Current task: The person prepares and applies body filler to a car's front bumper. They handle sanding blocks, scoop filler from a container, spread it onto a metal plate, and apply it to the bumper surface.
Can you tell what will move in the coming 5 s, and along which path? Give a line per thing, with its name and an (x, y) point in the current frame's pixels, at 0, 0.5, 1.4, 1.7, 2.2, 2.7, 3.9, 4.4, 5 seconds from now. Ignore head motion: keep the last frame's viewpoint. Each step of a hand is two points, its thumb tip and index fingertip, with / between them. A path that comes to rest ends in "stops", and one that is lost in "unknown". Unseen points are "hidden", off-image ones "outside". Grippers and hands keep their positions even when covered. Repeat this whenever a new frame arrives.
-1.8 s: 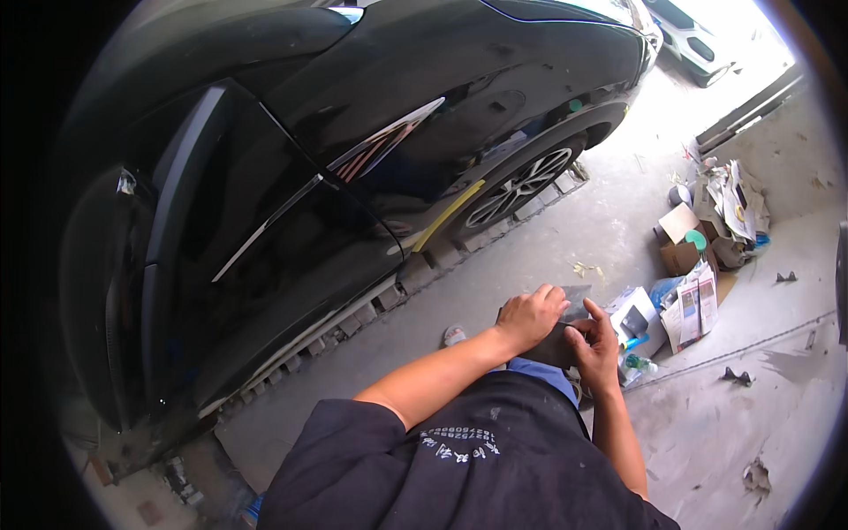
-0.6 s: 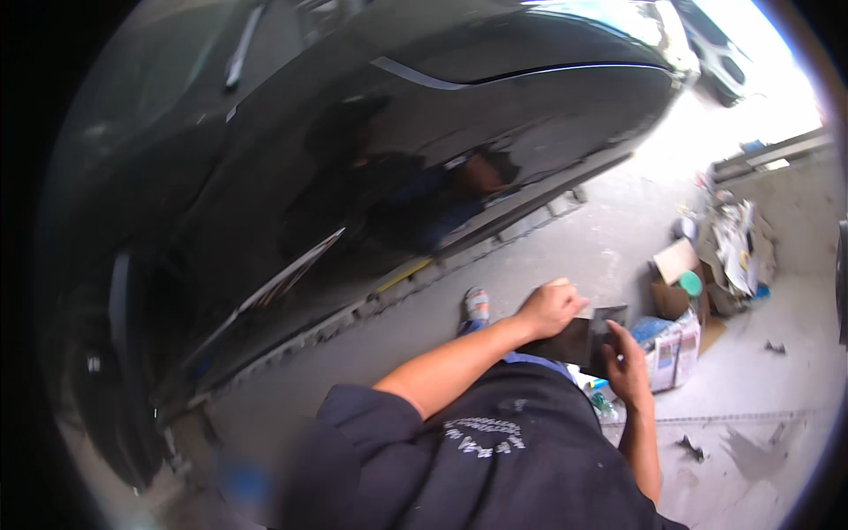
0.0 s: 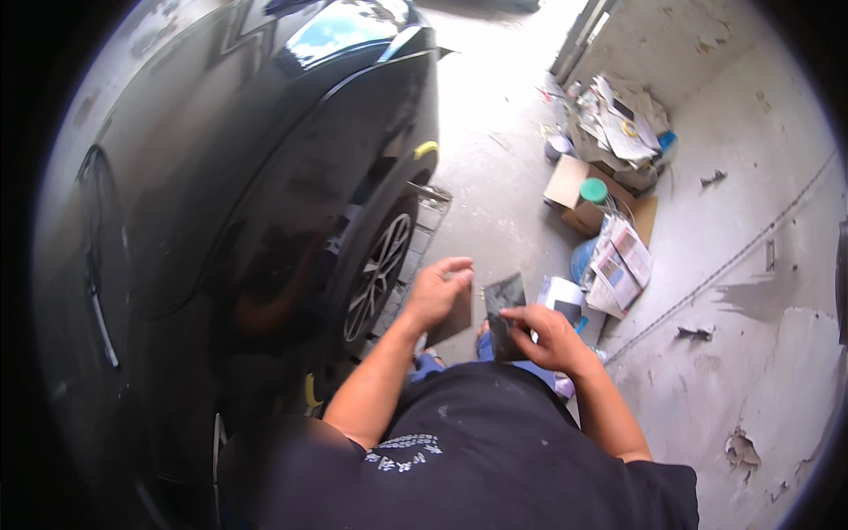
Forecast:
smudged silver metal putty scraper: (506, 315) (602, 247) (573, 117) (580, 104) (594, 85) (583, 64) (551, 41) (554, 36) (561, 37)
dark metal putty scraper: (452, 314) (548, 260) (532, 109) (544, 96) (576, 88) (580, 88) (574, 75) (602, 66) (597, 57)
left hand: (468, 274)/(467, 262) (578, 211)/(572, 220) (554, 89)/(554, 97) (561, 79)/(560, 86) (575, 65)/(573, 72) (578, 67)/(578, 75) (562, 50)/(557, 52) (568, 52)/(561, 47) (573, 48)/(570, 49)
right hand: (519, 334)/(506, 314) (624, 247)/(610, 227) (637, 126)/(616, 116) (634, 110)/(613, 103) (611, 86)/(600, 77) (594, 62)/(592, 55) (595, 75)/(602, 46) (608, 61)/(614, 52) (601, 59)/(608, 43)

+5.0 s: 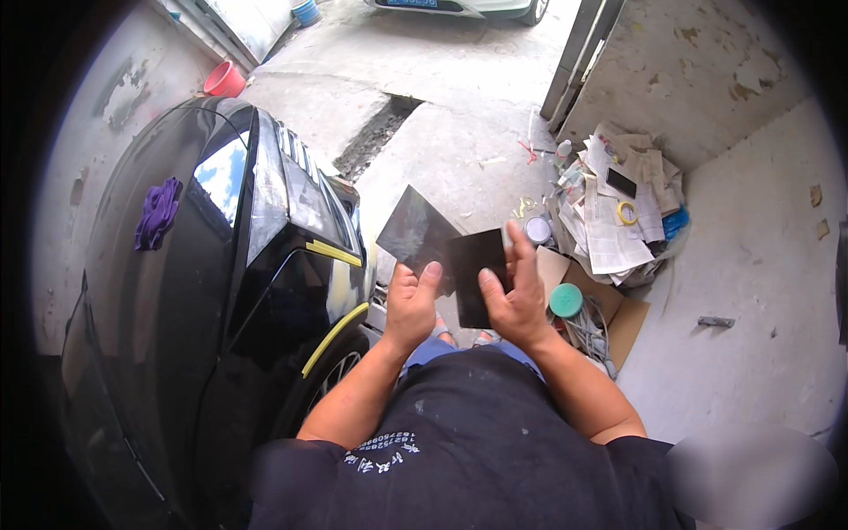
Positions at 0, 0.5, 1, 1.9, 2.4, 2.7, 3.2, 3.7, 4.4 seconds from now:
smudged silver metal putty scraper: (421, 236) (422, 235) (432, 240) (427, 286) (420, 280) (417, 279) (421, 284) (417, 278) (443, 285)
dark metal putty scraper: (478, 278) (479, 283) (485, 261) (466, 281) (435, 316) (424, 303) (430, 294) (413, 308) (452, 250)
left hand: (436, 265)/(438, 255) (429, 264)/(439, 263) (440, 271)/(444, 285) (409, 276)/(448, 249) (376, 275)/(433, 250) (373, 277)/(430, 247) (374, 276)/(436, 251) (374, 272)/(435, 253) (415, 272)/(462, 256)
right hand: (491, 273)/(519, 222) (487, 277)/(512, 229) (491, 262)/(522, 213) (478, 279)/(509, 223) (450, 310)/(449, 278) (440, 302)/(431, 268) (443, 297)/(438, 259) (428, 304)/(422, 265) (455, 257)/(468, 207)

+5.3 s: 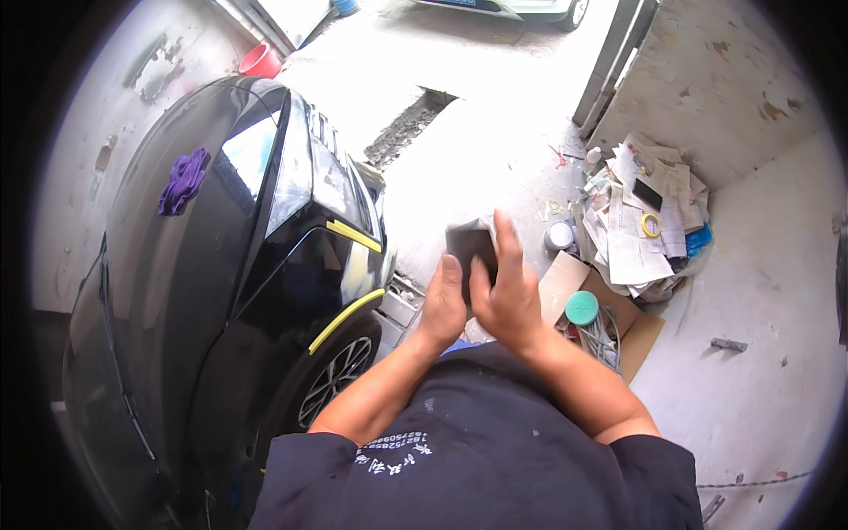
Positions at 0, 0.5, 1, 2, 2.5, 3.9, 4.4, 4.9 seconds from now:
smudged silver metal putty scraper: (464, 232) (458, 271) (472, 246) (444, 124) (477, 78) (491, 35) (487, 36) (497, 58)
dark metal putty scraper: (472, 265) (553, 238) (552, 271) (484, 130) (514, 78) (523, 25) (515, 26) (512, 12)
left hand: (458, 258)/(481, 246) (445, 259)/(457, 234) (461, 240)/(466, 219) (449, 121)/(448, 107) (483, 76)/(480, 69) (498, 32)/(497, 32) (494, 30)/(496, 34) (492, 41)/(494, 43)
right hand: (482, 255)/(506, 205) (558, 225)/(594, 182) (554, 262)/(583, 219) (489, 126)/(523, 96) (514, 74)/(545, 49) (525, 28)/(550, 3) (517, 31)/(536, 1) (518, 20)/outside

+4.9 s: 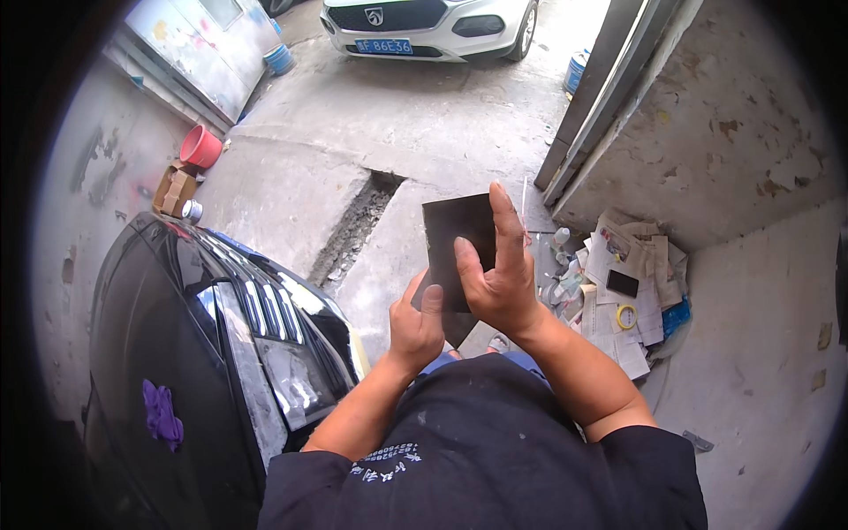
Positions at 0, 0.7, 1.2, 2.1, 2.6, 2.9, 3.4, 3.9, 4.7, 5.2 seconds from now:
smudged silver metal putty scraper: (444, 311) (436, 293) (430, 299) (404, 297) (418, 297) (414, 302) (447, 328) (411, 283) (449, 334) (420, 327)
dark metal putty scraper: (460, 252) (478, 253) (470, 237) (506, 307) (508, 255) (501, 256) (483, 267) (484, 280) (489, 267) (478, 292)
left hand: (434, 285)/(438, 263) (434, 285)/(433, 260) (412, 275)/(420, 259) (398, 276)/(408, 262) (417, 277)/(410, 263) (411, 261)/(429, 283) (473, 281)/(460, 293) (426, 234)/(436, 233) (473, 276)/(465, 282) (454, 298)/(447, 306)
right hand: (469, 251)/(503, 194) (480, 246)/(516, 193) (479, 239)/(509, 193) (492, 302)/(502, 243) (503, 234)/(524, 195) (496, 241)/(518, 201) (481, 258)/(503, 207) (482, 269)/(500, 216) (484, 255)/(504, 212) (473, 282)/(493, 236)

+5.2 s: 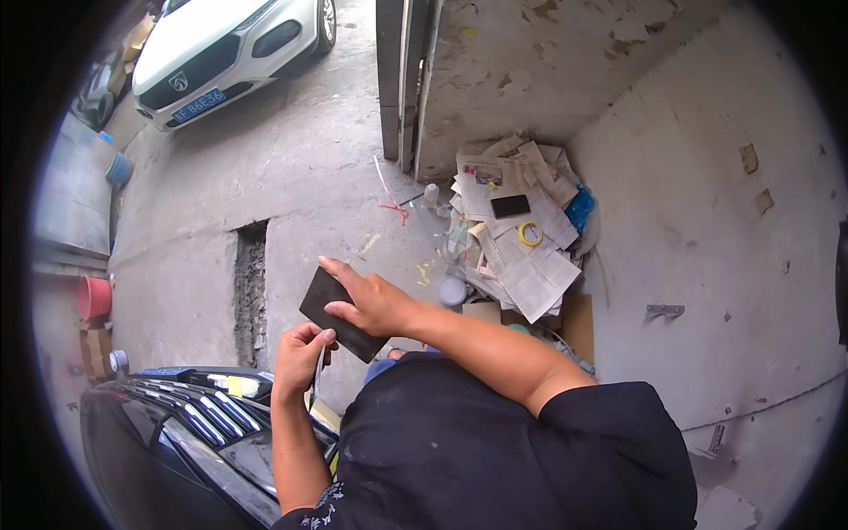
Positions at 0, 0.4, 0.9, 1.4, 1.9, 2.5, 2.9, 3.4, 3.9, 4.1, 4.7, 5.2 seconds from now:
smudged silver metal putty scraper: (318, 374) (306, 348) (293, 352) (293, 301) (262, 221) (224, 204) (215, 198) (222, 178) (232, 216) (256, 260) (256, 277) (257, 310)
dark metal putty scraper: (343, 315) (356, 323) (326, 313) (311, 261) (276, 182) (223, 132) (202, 149) (198, 161) (213, 195) (223, 203) (227, 284) (232, 330)
left hand: (331, 330)/(329, 341) (303, 309)/(311, 312) (273, 317)/(277, 314) (270, 265)/(272, 257) (246, 187)/(253, 192) (208, 187)/(211, 183) (196, 210)/(195, 203) (197, 196)/(200, 202) (212, 255)/(214, 262) (243, 304)/(250, 302) (258, 327)/(266, 320) (271, 339)/(275, 335)
right hand: (333, 308)/(327, 255) (350, 315)/(333, 264) (319, 305)/(295, 267) (309, 259)/(282, 227) (274, 183)/(247, 166) (211, 130)/(204, 115) (198, 145)/(175, 141) (194, 164)/(181, 178) (218, 190)/(200, 211) (223, 204)/(209, 223) (245, 263)/(224, 291) (243, 315)/(229, 335)

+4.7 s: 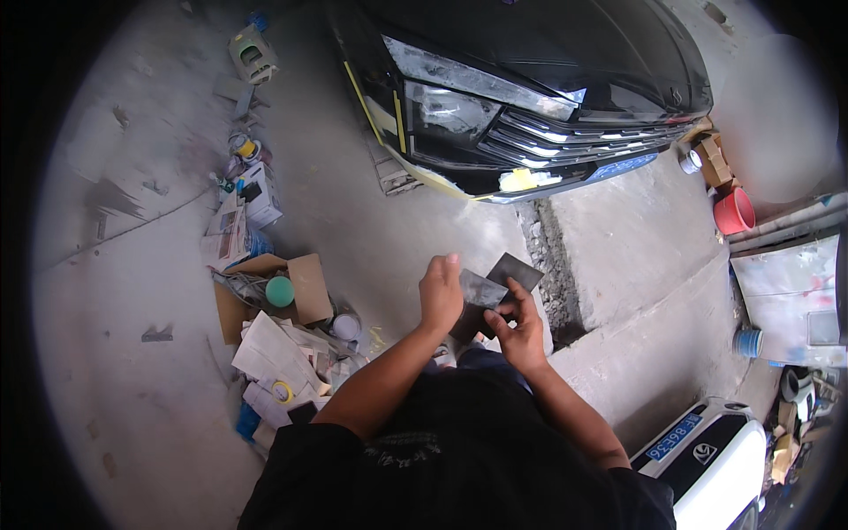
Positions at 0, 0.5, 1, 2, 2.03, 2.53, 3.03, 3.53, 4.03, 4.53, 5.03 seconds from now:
smudged silver metal putty scraper: (474, 305) (468, 271) (398, 267) (329, 214) (329, 214) (327, 214) (355, 223) (342, 223) (348, 211) (348, 197) (409, 209)
dark metal putty scraper: (506, 289) (496, 242) (433, 250) (360, 224) (359, 222) (354, 201) (368, 192) (372, 196) (346, 185) (334, 180) (299, 174)
left hand: (454, 255)/(455, 264) (440, 247)/(441, 252) (414, 244)/(413, 250) (358, 205)/(357, 219) (357, 204)/(356, 216) (354, 200)/(356, 203) (367, 191)/(371, 190) (371, 192)/(376, 191) (364, 190)/(357, 190) (348, 187)/(346, 187) (313, 175)/(313, 173)
right hand: (486, 317)/(510, 280) (482, 262)/(501, 235) (415, 271)/(441, 244) (340, 219)/(362, 223) (341, 220)/(361, 224) (334, 215)/(350, 219) (353, 226)/(367, 239) (347, 229)/(356, 242) (343, 220)/(361, 224) (348, 205)/(361, 205) (407, 214)/(420, 219)

